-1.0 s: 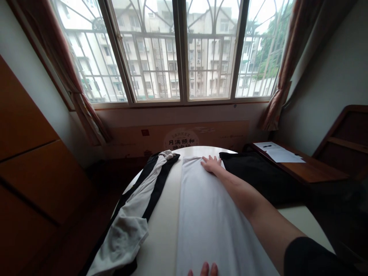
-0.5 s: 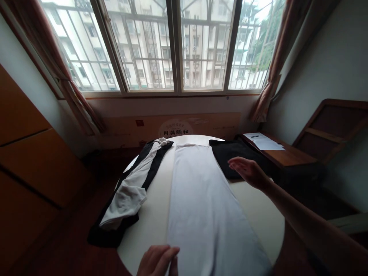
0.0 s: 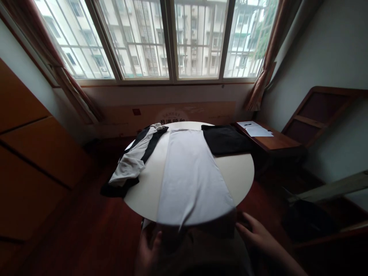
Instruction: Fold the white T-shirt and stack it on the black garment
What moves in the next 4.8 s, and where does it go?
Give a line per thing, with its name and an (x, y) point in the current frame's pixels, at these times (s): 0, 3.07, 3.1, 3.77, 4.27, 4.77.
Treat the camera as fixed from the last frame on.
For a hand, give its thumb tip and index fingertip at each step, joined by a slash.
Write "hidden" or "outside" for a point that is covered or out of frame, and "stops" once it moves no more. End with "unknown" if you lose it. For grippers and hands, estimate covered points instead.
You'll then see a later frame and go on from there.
white T-shirt: (193, 182) (193, 203) (193, 203) (193, 199) (192, 195) (190, 173)
right hand: (235, 223)/(231, 218) (255, 263)/(245, 248) (257, 265)/(246, 250) unknown

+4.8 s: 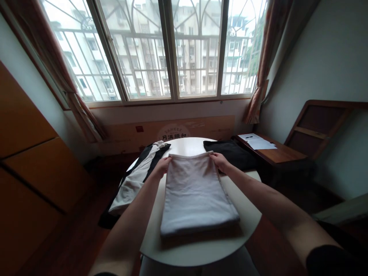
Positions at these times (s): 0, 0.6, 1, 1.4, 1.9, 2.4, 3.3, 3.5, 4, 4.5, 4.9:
white T-shirt: (197, 195) (194, 192) (194, 192) (194, 192) (192, 191) (192, 190) (192, 181) (192, 178) (220, 171) (238, 125) (236, 116)
left hand: (175, 154)/(175, 159) (173, 161)/(172, 157) (194, 218)/(193, 199) (172, 241)/(176, 211) (164, 228)/(181, 224) (167, 216)/(173, 211) (167, 201)/(172, 197) (167, 193)/(172, 192) (185, 128)/(183, 137) (217, 95)/(216, 99) (220, 115)/(220, 115)
right hand: (207, 154)/(207, 157) (208, 158)/(205, 151) (198, 201)/(196, 186) (217, 199)/(213, 186) (238, 225)/(216, 208) (226, 201)/(223, 200) (224, 192)/(218, 190) (224, 184)/(218, 184) (260, 126)/(261, 127) (265, 93)/(262, 90) (254, 113)/(252, 113)

